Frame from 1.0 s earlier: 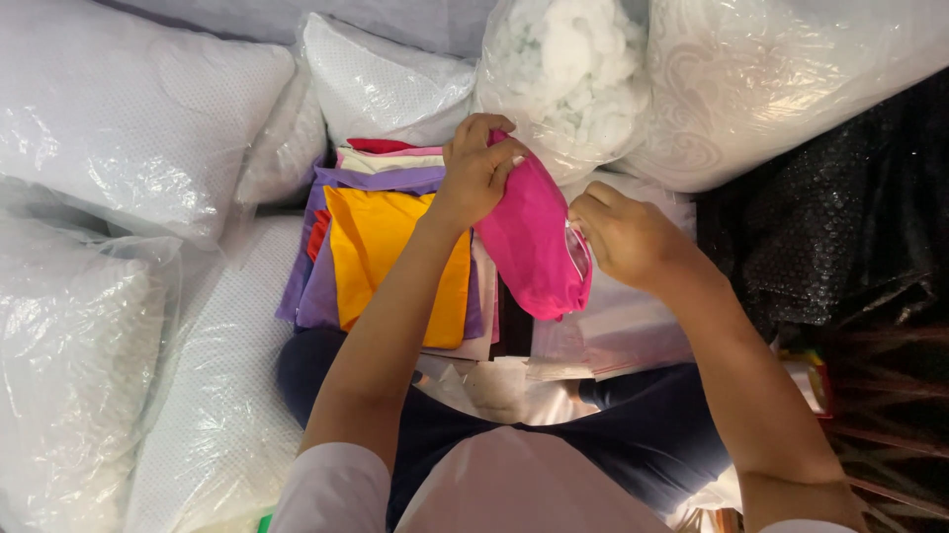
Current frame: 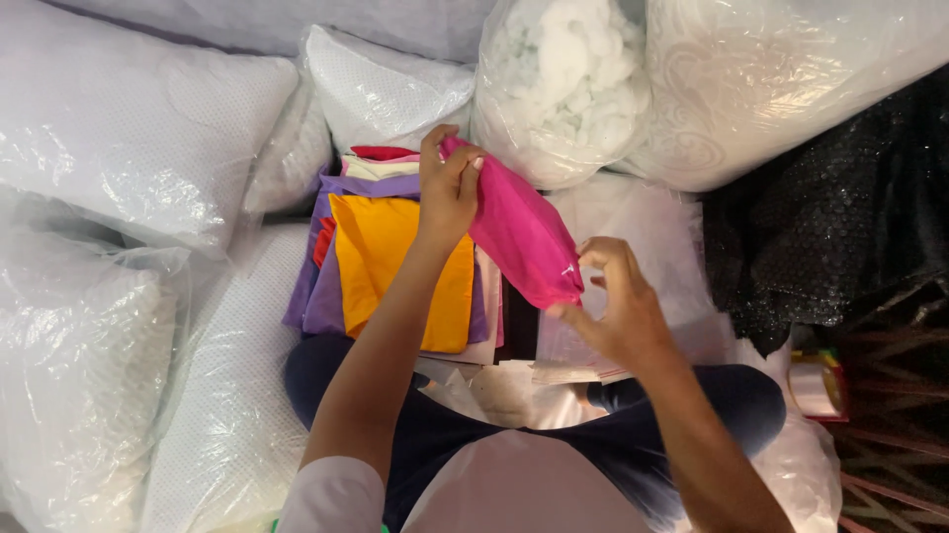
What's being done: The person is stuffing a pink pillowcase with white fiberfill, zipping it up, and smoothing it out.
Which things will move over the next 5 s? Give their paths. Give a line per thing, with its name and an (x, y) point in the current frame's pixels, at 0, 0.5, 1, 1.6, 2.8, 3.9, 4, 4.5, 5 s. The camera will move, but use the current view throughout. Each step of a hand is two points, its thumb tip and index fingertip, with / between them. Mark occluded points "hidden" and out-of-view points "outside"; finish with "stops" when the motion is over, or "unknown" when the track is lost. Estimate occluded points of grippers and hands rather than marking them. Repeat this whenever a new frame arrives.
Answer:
pink stuffed pillow: (517, 227) (528, 232) (505, 267) (500, 270) (498, 268) (497, 295) (519, 294) (539, 264) (539, 277)
left hand: (478, 158)/(488, 156) (417, 202)/(434, 200) (463, 284)/(435, 251) (491, 291)/(480, 259) (481, 241)/(464, 212) (441, 252)/(462, 242) (447, 249)/(466, 236) (468, 262)/(484, 217) (502, 240)/(527, 228)
right hand: (546, 309)/(583, 262) (576, 293)/(549, 276) (519, 295)/(529, 260) (520, 285)/(529, 252) (502, 247)/(507, 215) (545, 255)/(546, 236) (537, 257)/(547, 244) (596, 274)/(587, 224) (563, 263)/(566, 222)

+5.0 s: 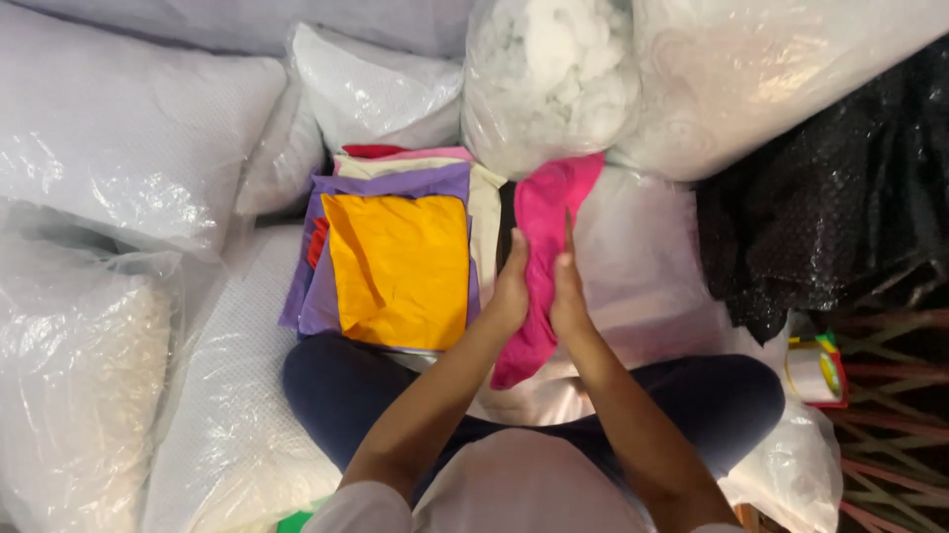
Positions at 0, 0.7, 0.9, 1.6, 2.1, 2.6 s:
pink stuffed pillow: (541, 266) (551, 254) (535, 284) (556, 272) (520, 266) (533, 239)
left hand: (504, 230)/(529, 218) (479, 228)/(504, 200) (510, 226)/(527, 219) (437, 230)/(483, 203) (458, 217)/(474, 203) (446, 228)/(474, 205)
right hand: (565, 252)/(569, 211) (628, 235)/(597, 200) (549, 234)/(562, 190) (618, 245)/(632, 211) (514, 295)/(504, 249) (532, 236)/(549, 192)

